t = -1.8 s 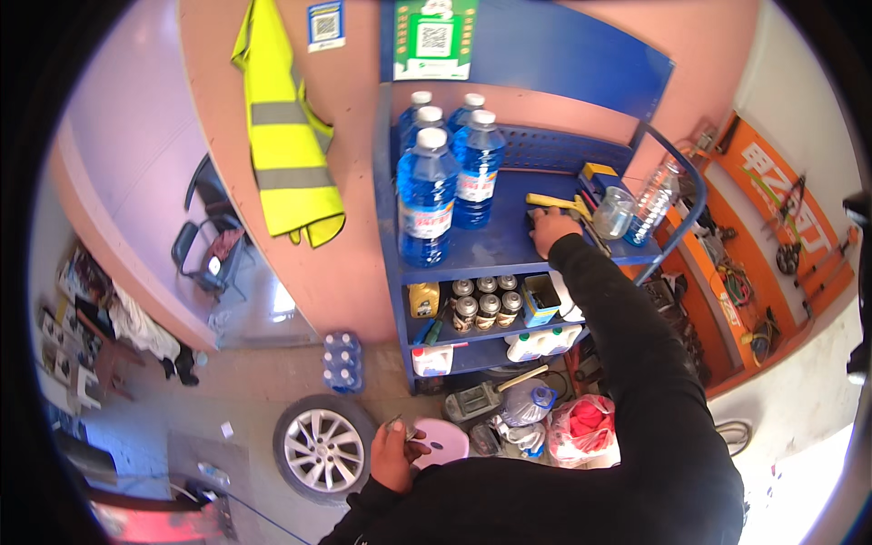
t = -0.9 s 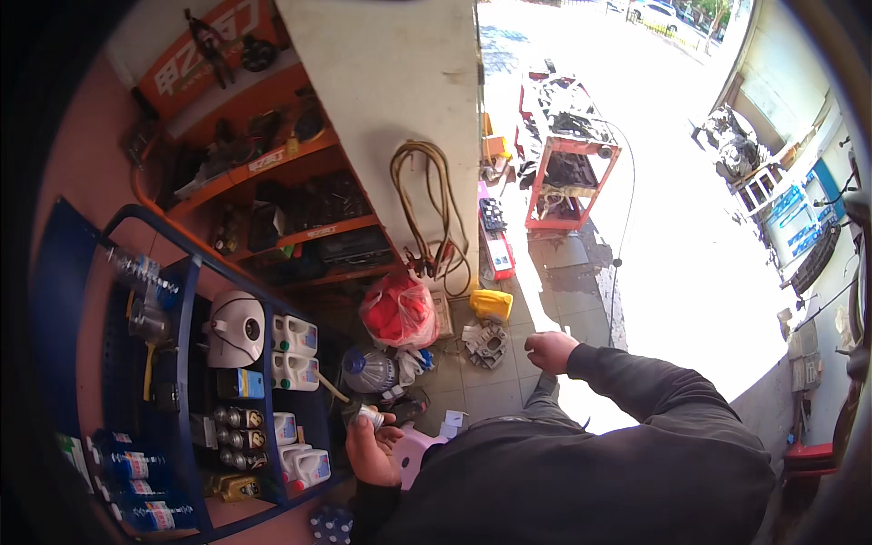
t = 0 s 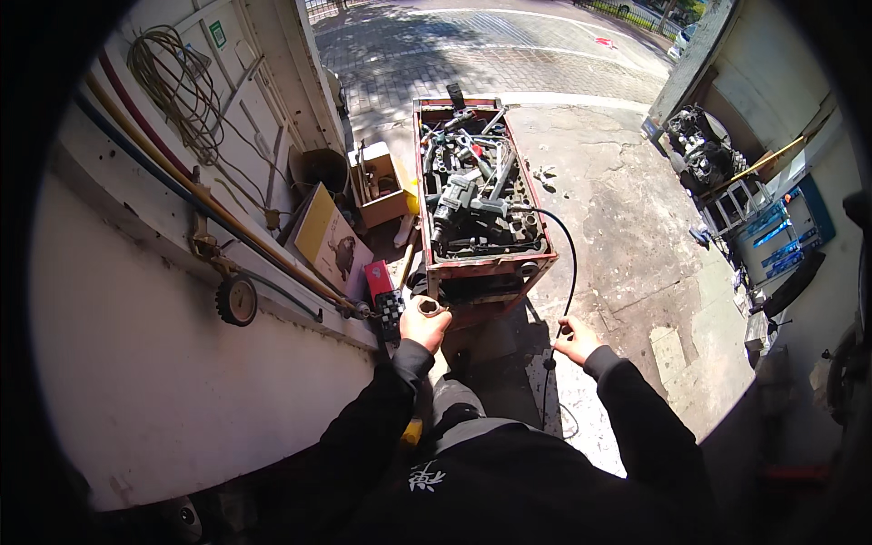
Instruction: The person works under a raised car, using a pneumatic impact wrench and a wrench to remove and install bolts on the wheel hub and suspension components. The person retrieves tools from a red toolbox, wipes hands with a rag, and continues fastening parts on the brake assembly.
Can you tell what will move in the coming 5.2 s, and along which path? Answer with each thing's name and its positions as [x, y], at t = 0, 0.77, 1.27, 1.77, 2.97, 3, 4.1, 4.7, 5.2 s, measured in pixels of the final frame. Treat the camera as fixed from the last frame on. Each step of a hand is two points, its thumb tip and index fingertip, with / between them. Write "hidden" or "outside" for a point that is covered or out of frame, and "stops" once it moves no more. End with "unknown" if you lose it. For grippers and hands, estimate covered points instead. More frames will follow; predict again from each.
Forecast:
grey pneumatic impact wrench: [456, 199] [472, 187] [643, 230] [689, 530] hidden hidden hidden hidden hidden
large impact socket: [428, 307] [444, 240] [562, 218] [702, 469] hidden hidden hidden hidden hidden
left hand: [447, 314]/[438, 308] [447, 246]/[441, 238] [554, 197]/[568, 216] [740, 438]/[716, 474] unknown
right hand: [555, 343]/[562, 321] [505, 228]/[511, 220] [612, 296]/[624, 289] [651, 532]/[647, 539] unknown

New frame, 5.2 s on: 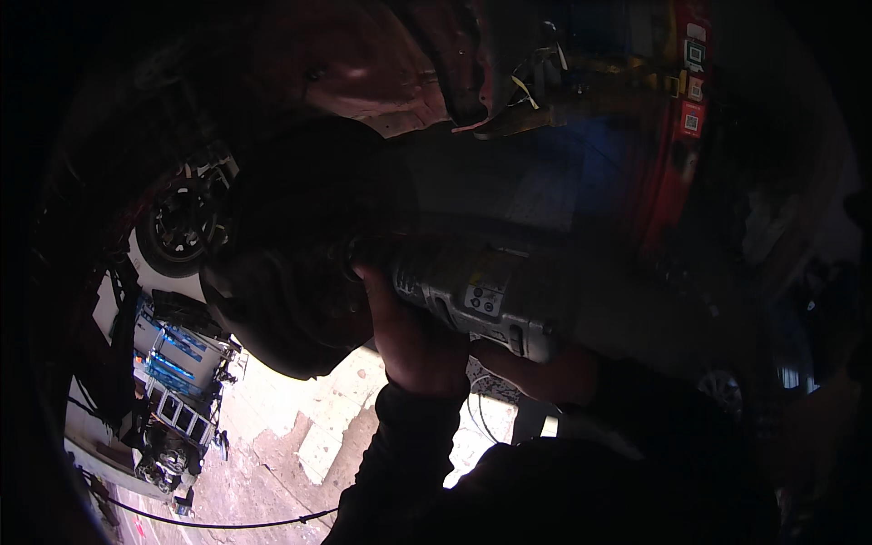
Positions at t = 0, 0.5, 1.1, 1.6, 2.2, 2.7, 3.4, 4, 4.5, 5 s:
grey pneumatic impact wrench: [477, 290] [502, 284] [503, 287] [513, 286] [530, 306] [680, 311] [778, 306] hidden hidden [695, 137]
large impact socket: [371, 253] [385, 253] [387, 249] [397, 250] [398, 251] [592, 241] [761, 257] hidden hidden [696, 119]
left hand: [359, 269]/[417, 229] [369, 265]/[434, 227] [364, 271]/[440, 226] [373, 272]/[445, 223] [380, 281]/[449, 246] [553, 241]/[634, 232] [555, 95]/[545, 102] [560, 276]/[551, 282] [544, 331]/[536, 336] [538, 326]/[530, 330]
right hand: [477, 373]/[473, 315] [488, 357]/[482, 329] [493, 355]/[483, 323] [504, 353]/[495, 336] [527, 361]/[524, 352] [641, 364]/[636, 357] [736, 311]/[731, 299] [743, 206]/[741, 192] [706, 173]/[699, 164] [686, 156]/[679, 148]

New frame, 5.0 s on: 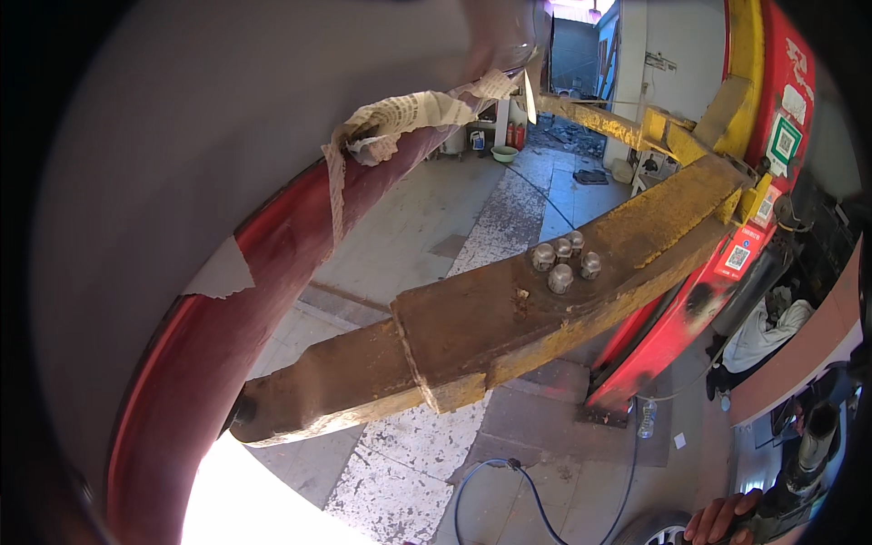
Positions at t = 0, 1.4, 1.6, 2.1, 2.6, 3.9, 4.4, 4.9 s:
grey pneumatic impact wrench: [788, 501] [660, 507] outside hidden hidden hidden hidden hidden
large impact socket: [817, 436] [568, 538] outside hidden hidden hidden hidden hidden
left hand: [430, 542]/[422, 540] outside outside unknown
right hand: [740, 542]/[744, 504] [617, 534]/[602, 528] outside unknown

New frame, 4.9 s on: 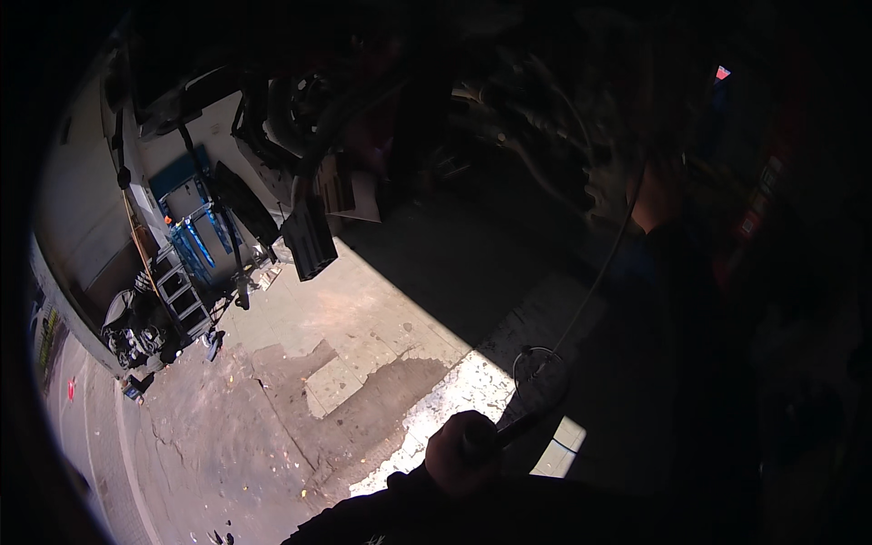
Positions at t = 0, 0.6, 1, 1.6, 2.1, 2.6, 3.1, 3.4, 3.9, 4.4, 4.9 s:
grey pneumatic impact wrench: [488, 443] [458, 452] [453, 454] [451, 448] [462, 433] [478, 429] [489, 429] [489, 430] [492, 432] [487, 433] [465, 438]
large impact socket: [473, 437] [451, 444] [447, 447] [446, 440] [449, 427] [464, 422] [475, 423] [477, 424] [478, 423] [475, 424] [445, 416]
left hand: [500, 453]/[486, 425] [466, 465]/[449, 431] [463, 465]/[446, 432] [459, 462]/[445, 428] [471, 448]/[449, 414] [486, 441]/[468, 413] [498, 442]/[481, 416] [500, 442]/[482, 417] [500, 443]/[486, 416] [498, 444]/[482, 419] [480, 436]/[458, 418]
right hand: [634, 168]/[641, 136] [653, 160]/[656, 136] [664, 150]/[670, 129] [655, 161]/[661, 138] [636, 162]/[647, 139] [631, 167]/[641, 141] [631, 168]/[641, 138] [631, 167]/[641, 137] [630, 171]/[641, 142] [629, 172]/[640, 143] [591, 315]/[591, 300]

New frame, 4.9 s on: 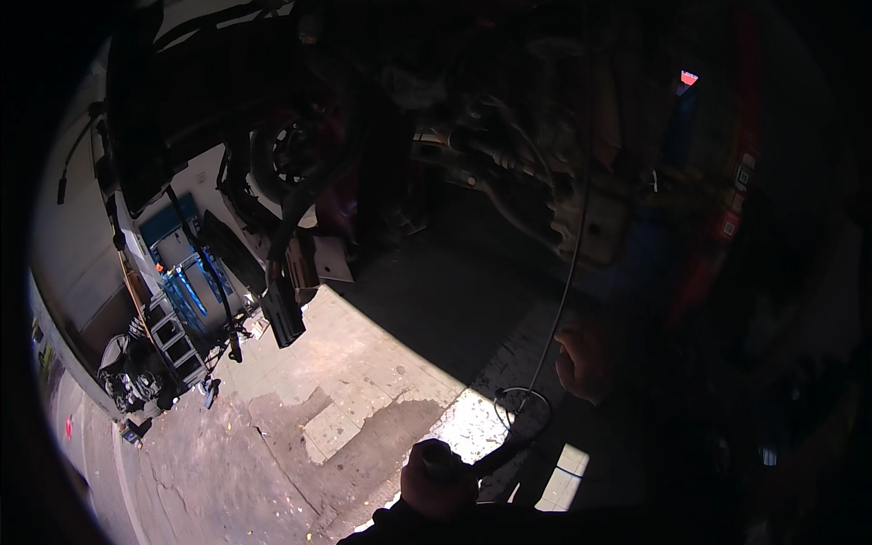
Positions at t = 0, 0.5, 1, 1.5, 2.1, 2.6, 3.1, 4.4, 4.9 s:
grey pneumatic impact wrench: [456, 474] [416, 527] outside outside outside outside outside [660, 386] [660, 327]
large impact socket: [436, 455] [357, 503] outside hidden hidden hidden hidden hidden hidden
left hand: [471, 472]/[449, 456] [404, 505]/[360, 497] outside unknown
right hand: [569, 348]/[567, 334] [426, 498]/[400, 480] outside outside outside outside outside [629, 386]/[628, 373] [643, 321]/[636, 315]

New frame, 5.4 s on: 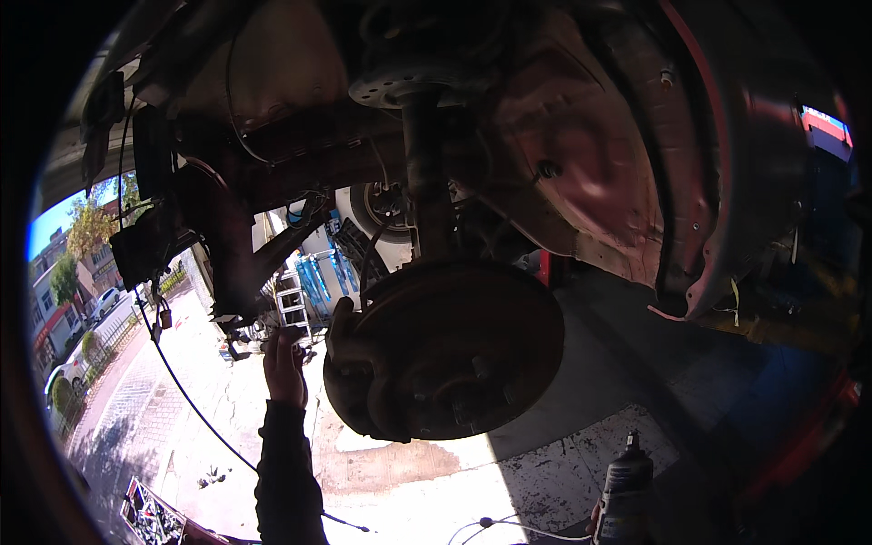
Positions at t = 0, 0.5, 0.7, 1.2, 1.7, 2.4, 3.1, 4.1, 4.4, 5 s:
grey pneumatic impact wrench: [627, 493] [629, 431] [607, 425] [616, 407] [612, 352] [535, 230] [539, 217] [528, 225] [520, 222] [526, 231]
small impact socket: hidden hidden hidden [572, 433] [551, 357] [515, 296] [474, 230] hidden hidden hidden
left hand: [281, 334]/[291, 328] [470, 518]/[466, 513] [538, 463]/[527, 449] [572, 438]/[567, 430] [593, 406]/[552, 363] [322, 282]/[320, 264] [441, 226]/[430, 196] [436, 230]/[421, 215] [412, 226]/[396, 214] [363, 191]/[352, 181]
right hand: [596, 408]/[584, 389] [594, 428]/[574, 422] [606, 426]/[582, 427] [622, 411]/[596, 429] [621, 388]/[592, 381] [524, 248]/[507, 261] [537, 238]/[516, 253] [527, 258]/[510, 272] [519, 250]/[507, 271] [520, 258]/[502, 276]

